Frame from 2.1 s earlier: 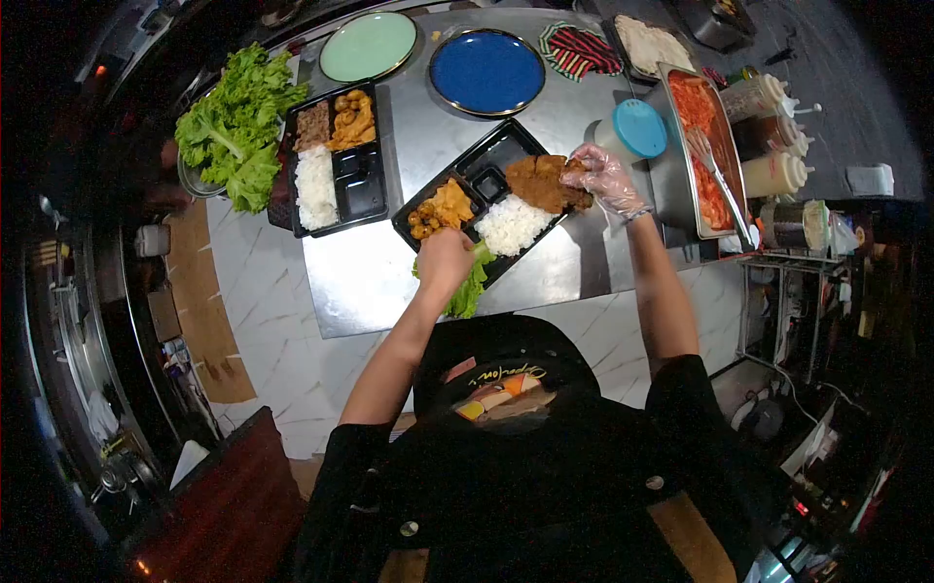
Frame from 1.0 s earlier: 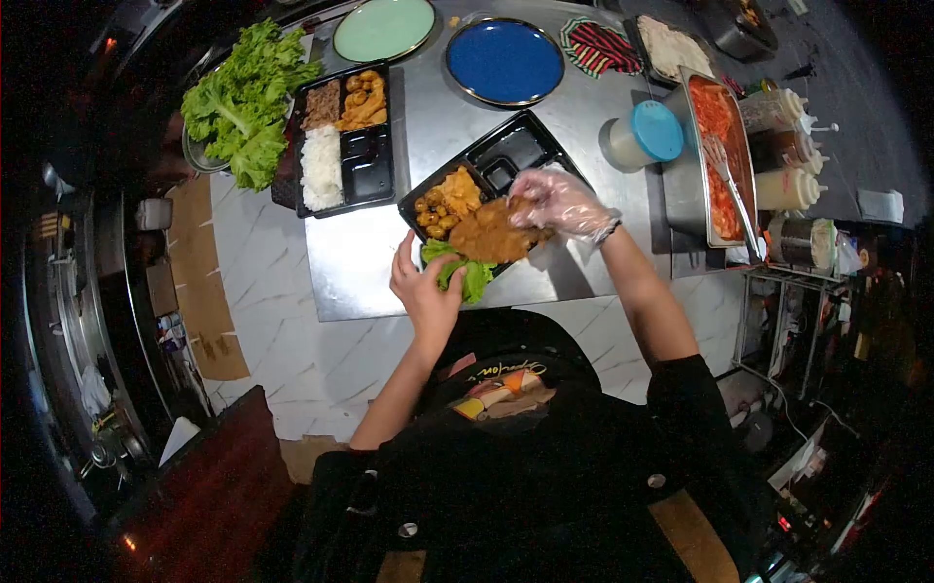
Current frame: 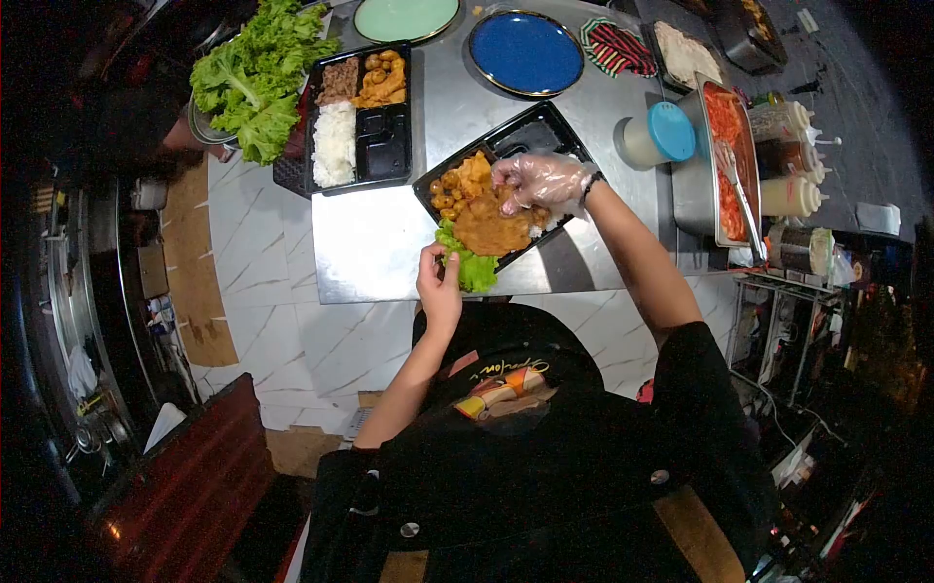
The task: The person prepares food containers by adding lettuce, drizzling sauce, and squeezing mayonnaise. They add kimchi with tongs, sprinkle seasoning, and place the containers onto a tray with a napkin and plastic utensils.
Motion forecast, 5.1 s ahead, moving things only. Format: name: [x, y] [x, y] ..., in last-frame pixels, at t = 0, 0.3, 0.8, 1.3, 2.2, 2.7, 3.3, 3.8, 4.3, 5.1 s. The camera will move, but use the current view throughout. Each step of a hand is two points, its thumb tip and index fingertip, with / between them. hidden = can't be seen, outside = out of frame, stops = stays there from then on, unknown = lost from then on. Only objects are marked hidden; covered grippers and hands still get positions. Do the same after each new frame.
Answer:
dark sauce squeeze bottle: [784, 157] [784, 157] [784, 157] [784, 157] [798, 178] hidden [647, 242] [557, 237] [572, 235] [569, 255]
left hand: [455, 253]/[447, 253] [451, 252]/[444, 249] [456, 251]/[442, 247] [434, 270]/[423, 247] [482, 331]/[468, 317] [565, 314]/[549, 292] [410, 348]/[385, 341] [380, 385]/[366, 371] [539, 296]/[543, 281] [569, 289]/[558, 271]
right hand: [505, 211]/[501, 188] [507, 204]/[498, 181] [504, 212]/[500, 182] [507, 268]/[516, 242] [809, 156]/[816, 161] unknown

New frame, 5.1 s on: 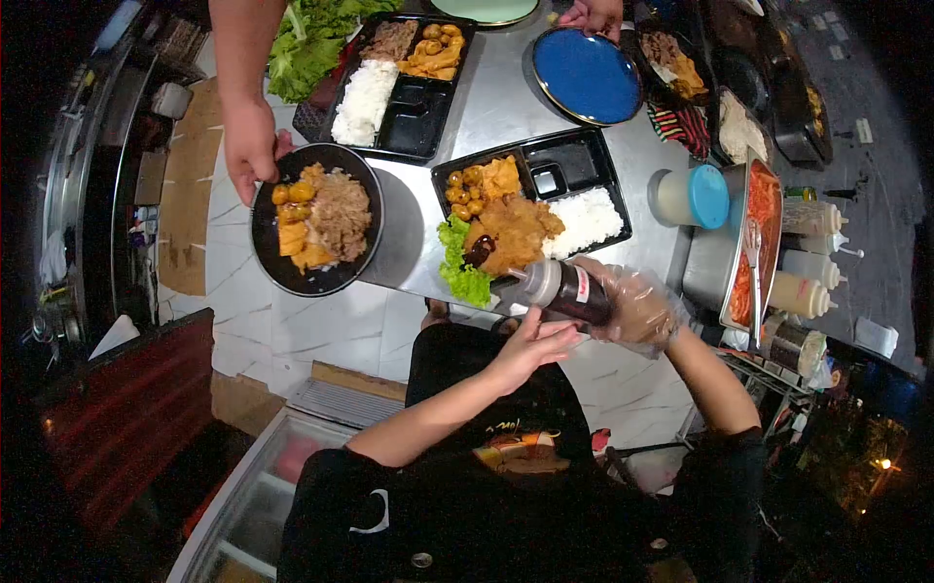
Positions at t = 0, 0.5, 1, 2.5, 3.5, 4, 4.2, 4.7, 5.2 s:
dark sauce squeeze bottle: [574, 291] [577, 274] [591, 250] [630, 318] [792, 250] [808, 256] stops
mayonnaise squeeze bottle: [798, 294] [798, 294] [798, 294] [798, 294] [798, 294] [797, 294] [799, 295] [834, 317] [643, 224]
left hand: [565, 327]/[557, 304] [425, 368]/[421, 353] [390, 378]/[384, 367] [374, 364]/[369, 350] [422, 380]/[410, 373] [454, 362]/[439, 350] [458, 376]/[442, 365] [433, 355]/[420, 344] [363, 357]/[353, 349]
right hand: [591, 325]/[579, 261] [597, 299]/[563, 238] [596, 264]/[565, 215] [626, 362]/[657, 296] [831, 240]/[835, 249] [807, 280]/[829, 296] [808, 283]/[829, 299] [849, 332]/[861, 307] [630, 243]/[641, 190]

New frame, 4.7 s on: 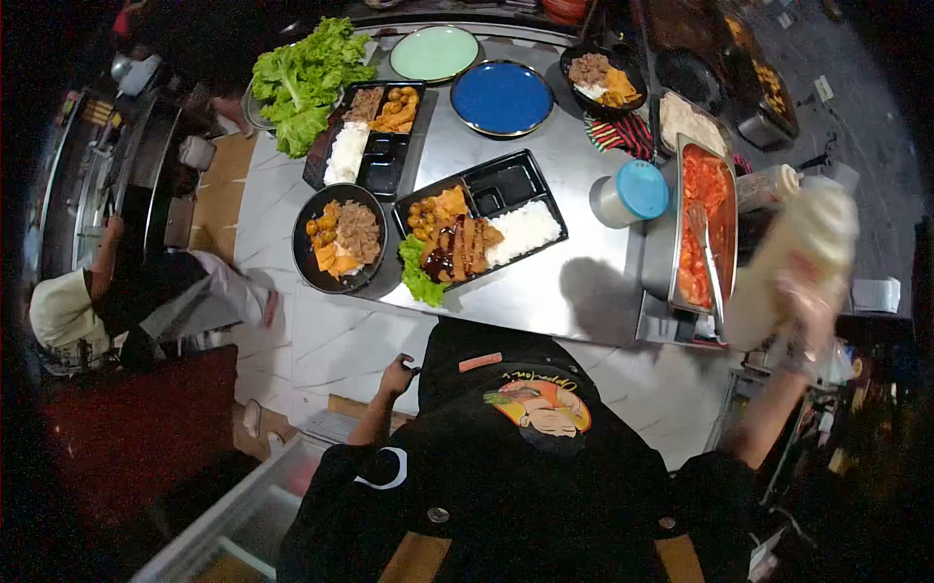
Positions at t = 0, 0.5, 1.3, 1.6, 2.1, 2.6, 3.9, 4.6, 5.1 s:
mayonnaise squeeze bottle: [788, 265] [566, 223] [582, 206] [580, 206] [576, 209] [494, 169] [432, 102] [483, 118] [814, 293]
left hand: [419, 367]/[409, 359] [362, 373]/[355, 367] [362, 375]/[357, 367] [365, 372]/[360, 365] [365, 371]/[361, 365] [363, 364]/[359, 358] [372, 398]/[369, 394] [375, 381]/[374, 373] [497, 348]/[495, 339]
right hand: [807, 273]/[819, 244] [533, 230]/[544, 187] [524, 200]/[520, 175] [523, 200]/[518, 175] [523, 209]/[517, 175] [458, 182]/[465, 133] [386, 114]/[393, 108] [463, 126]/[523, 61] [810, 278]/[842, 294]

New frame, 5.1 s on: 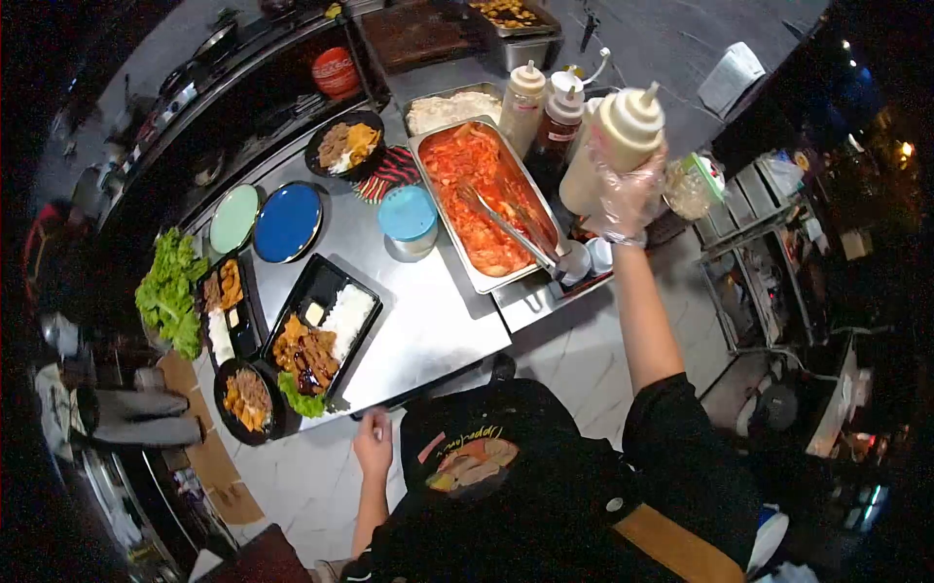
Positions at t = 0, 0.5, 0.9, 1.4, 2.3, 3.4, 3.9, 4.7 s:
mayonnaise squeeze bottle: [609, 153] [582, 164] stops
metal tongs: [511, 230] [511, 230] [505, 210] [523, 214] [533, 194] [520, 201] [360, 223] [316, 261]
left hand: [387, 419]/[382, 413] [429, 395]/[420, 384] [408, 407]/[402, 392] [386, 431]/[377, 422] [407, 450]/[400, 446] [381, 449]/[375, 448] [376, 459]/[372, 459] [372, 485]/[369, 483]
right hand: [587, 145]/[648, 120] [561, 217]/[600, 184] [519, 229]/[539, 215] [534, 220]/[555, 214] [553, 214]/[571, 205] [548, 218]/[556, 203] [375, 231]/[387, 211] [322, 250]/[321, 238]

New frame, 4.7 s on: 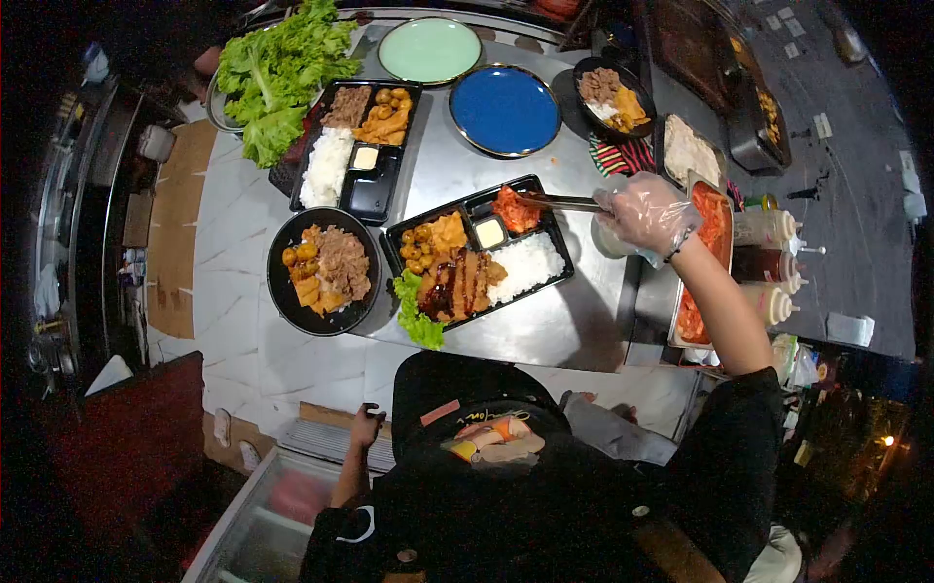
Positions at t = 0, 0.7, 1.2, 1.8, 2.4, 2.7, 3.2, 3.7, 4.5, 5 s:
metal tongs: [566, 203] [590, 195] [731, 289] [771, 318] [732, 312] [758, 321] [754, 289] [389, 188] [380, 173] [712, 243]
left hand: [383, 410]/[378, 404] [368, 400]/[362, 394] [401, 382]/[397, 372] [438, 404]/[431, 395] [456, 396]/[446, 387] [453, 402]/[442, 395] [451, 403]/[438, 395] [260, 319]/[260, 318] [285, 188]/[293, 184] [239, 262]/[238, 256]
right hand: [606, 214]/[610, 200] [633, 211]/[642, 205] [741, 318]/[748, 315] [774, 355]/[777, 342] [743, 336]/[746, 334] [763, 354]/[763, 352] [762, 330]/[757, 320] [434, 193]/[449, 176] [423, 178]/[432, 162] [719, 285]/[728, 269]

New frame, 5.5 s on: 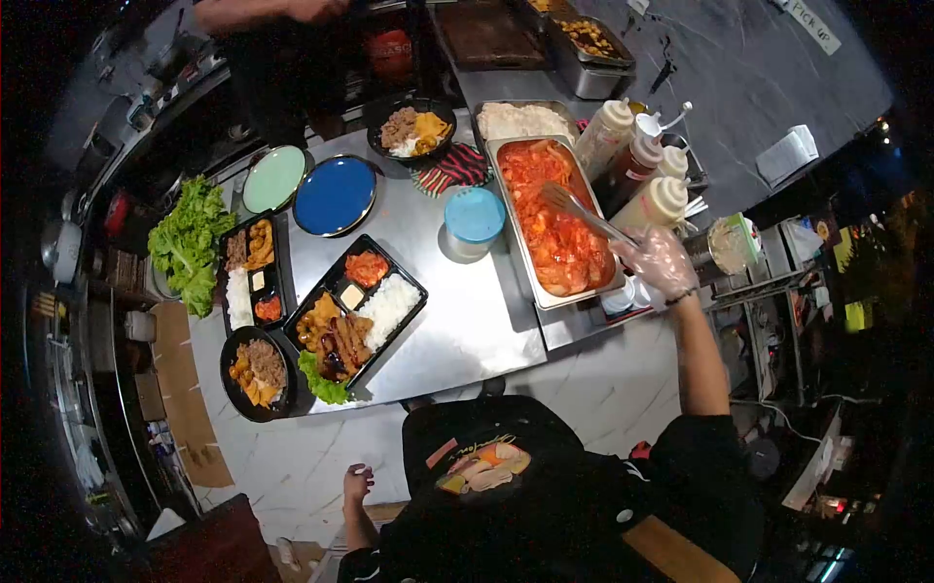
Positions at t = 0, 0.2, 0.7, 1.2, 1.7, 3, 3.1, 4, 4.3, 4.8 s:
metal tongs: [588, 217] [619, 211] [611, 234] [629, 201] [600, 210] [262, 281] [299, 249] hidden hidden hidden
left hand: [368, 467]/[364, 462] [385, 474]/[380, 470] [388, 446]/[381, 442] [393, 469]/[388, 465] [387, 450]/[380, 446] [223, 315]/[225, 305] [218, 323]/[220, 313] [292, 476]/[293, 469] [271, 486]/[274, 484] [260, 456]/[264, 453]
right hand: [616, 243]/[627, 238] [648, 246]/[657, 241] [640, 257]/[649, 254] [663, 229]/[666, 216] [631, 248]/[632, 243] [284, 288]/[287, 268] [319, 270]/[330, 246] [235, 287]/[233, 270] [223, 281]/[231, 274] [231, 282]/[233, 257]

